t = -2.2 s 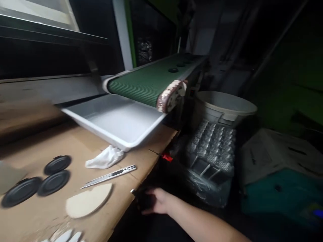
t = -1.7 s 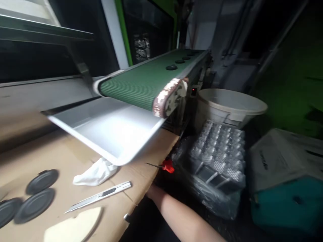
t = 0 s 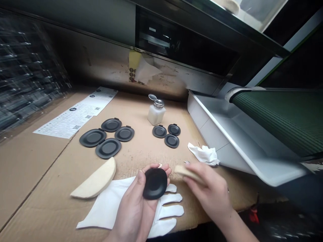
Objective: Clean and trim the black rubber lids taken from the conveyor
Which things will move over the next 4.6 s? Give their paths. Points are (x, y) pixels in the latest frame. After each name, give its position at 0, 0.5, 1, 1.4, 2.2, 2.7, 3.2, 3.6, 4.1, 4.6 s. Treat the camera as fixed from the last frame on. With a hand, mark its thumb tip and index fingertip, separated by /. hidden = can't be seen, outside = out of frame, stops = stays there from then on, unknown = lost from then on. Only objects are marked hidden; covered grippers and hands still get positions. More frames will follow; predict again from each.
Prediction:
cream half-round felt pad: (189, 174) (162, 173) (162, 174) (168, 201) (150, 198) (172, 192) (160, 196) (157, 194) (156, 174) (159, 179)
left hand: (144, 170)/(156, 167) (146, 169)/(158, 164) (148, 169)/(160, 165) (146, 169)/(159, 167) (145, 169)/(161, 166) (144, 169)/(161, 167) (146, 170)/(166, 170) (146, 169)/(165, 169) (145, 169)/(160, 165) (141, 169)/(161, 166)
right hand: (187, 176)/(184, 169) (170, 177)/(163, 172) (172, 181)/(165, 175) (179, 205)/(171, 202) (161, 198)/(154, 194) (178, 195)/(171, 193) (168, 193)/(161, 196) (168, 191)/(163, 191) (160, 183)/(155, 175) (172, 179)/(166, 172)

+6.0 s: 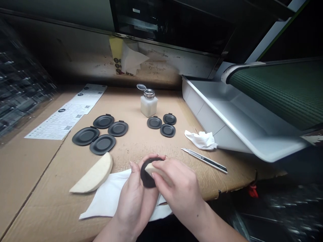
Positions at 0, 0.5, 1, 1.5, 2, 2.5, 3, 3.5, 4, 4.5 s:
black rubber lid: (151, 173) (152, 169) (153, 174) (153, 175) (154, 173) (155, 174) (150, 173) (149, 170) (157, 176) (162, 183)
cream half-round felt pad: (154, 171) (145, 173) (198, 156) (192, 168) (164, 159) (168, 150) (182, 166) stops
silver and black utility knife: (205, 160) (205, 160) (205, 160) (205, 160) (205, 160) (205, 160) (196, 157) (196, 158) (193, 156) (194, 157)
left hand: (136, 160)/(156, 157) (135, 160)/(156, 156) (133, 160)/(155, 154) (131, 162)/(155, 155) (142, 159)/(155, 155) (148, 159)/(157, 152) (142, 161)/(150, 153) (140, 163)/(147, 151) (160, 185)/(160, 160) (173, 193)/(171, 167)
right hand: (157, 176)/(150, 171) (153, 177)/(146, 169) (197, 157)/(197, 150) (194, 174)/(190, 167) (174, 164)/(165, 160) (177, 154)/(168, 150) (193, 162)/(190, 155) (192, 161)/(190, 154) (193, 156)/(191, 155) (193, 157)/(189, 155)

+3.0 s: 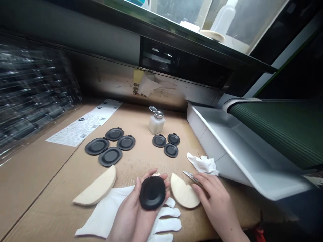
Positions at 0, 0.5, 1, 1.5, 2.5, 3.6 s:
black rubber lid: (152, 193) (151, 190) (161, 197) (165, 205) (163, 198) (164, 198)
silver and black utility knife: (198, 183) (195, 183) (193, 180) (195, 182) (209, 195) (211, 195)
left hand: (146, 179)/(155, 171) (145, 180)/(152, 169) (164, 207)/(164, 181) (175, 218)/(174, 189) (170, 205)/(168, 181) (173, 207)/(164, 181)
right hand: (195, 188)/(192, 179) (194, 186)/(192, 179) (195, 181)/(193, 180) (195, 182)/(191, 179) (206, 202)/(195, 194) (206, 203)/(198, 205)

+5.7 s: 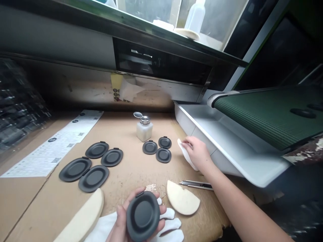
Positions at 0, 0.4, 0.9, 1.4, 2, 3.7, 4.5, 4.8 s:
black rubber lid: hidden hidden hidden hidden (150, 217) (177, 151) stops
crumpled white cloth: (187, 154) (146, 119) (143, 121) (138, 197) (179, 163) (210, 173) stops
right hand: (184, 143)/(183, 146) (146, 118)/(146, 118) (146, 124)/(146, 126) (144, 198)/(146, 198) (183, 163)/(186, 168) (219, 131)/(208, 129) unknown

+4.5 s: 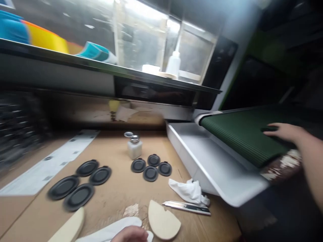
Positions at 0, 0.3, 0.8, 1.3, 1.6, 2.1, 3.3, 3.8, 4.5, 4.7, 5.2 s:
black rubber lid: hidden hidden (120, 233) (119, 238) (118, 241) (122, 237) (121, 237) (120, 233) (114, 235) stops
silver and black utility knife: (187, 207) (187, 207) (187, 207) (187, 207) (187, 207) (187, 207) (187, 207) (184, 207) (139, 233) (136, 234) (133, 234)
crumpled white cloth: (189, 191) (189, 191) (189, 191) (156, 193) (113, 215) (126, 211) (170, 184) (185, 191) stops

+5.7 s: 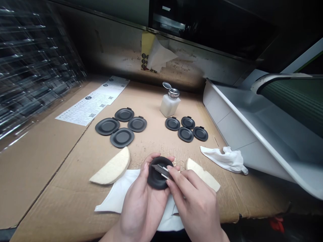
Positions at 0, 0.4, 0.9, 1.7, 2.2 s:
black rubber lid: (160, 173) (160, 173) (163, 179) (170, 179) (170, 177)
cream half-round felt pad: (203, 175) (203, 175) (203, 175) (217, 179) (181, 170)
silver and black utility knife: (170, 175) (170, 178) (215, 170) (255, 184) (255, 184)
left hand: (150, 163)/(158, 156) (150, 163)/(159, 156) (153, 162)/(165, 160) (156, 162)/(175, 162) (160, 161)/(175, 159)
right hand: (172, 181)/(168, 169) (174, 183)/(168, 170) (211, 171)/(206, 162) (226, 184)/(214, 166) (188, 180)/(180, 172)

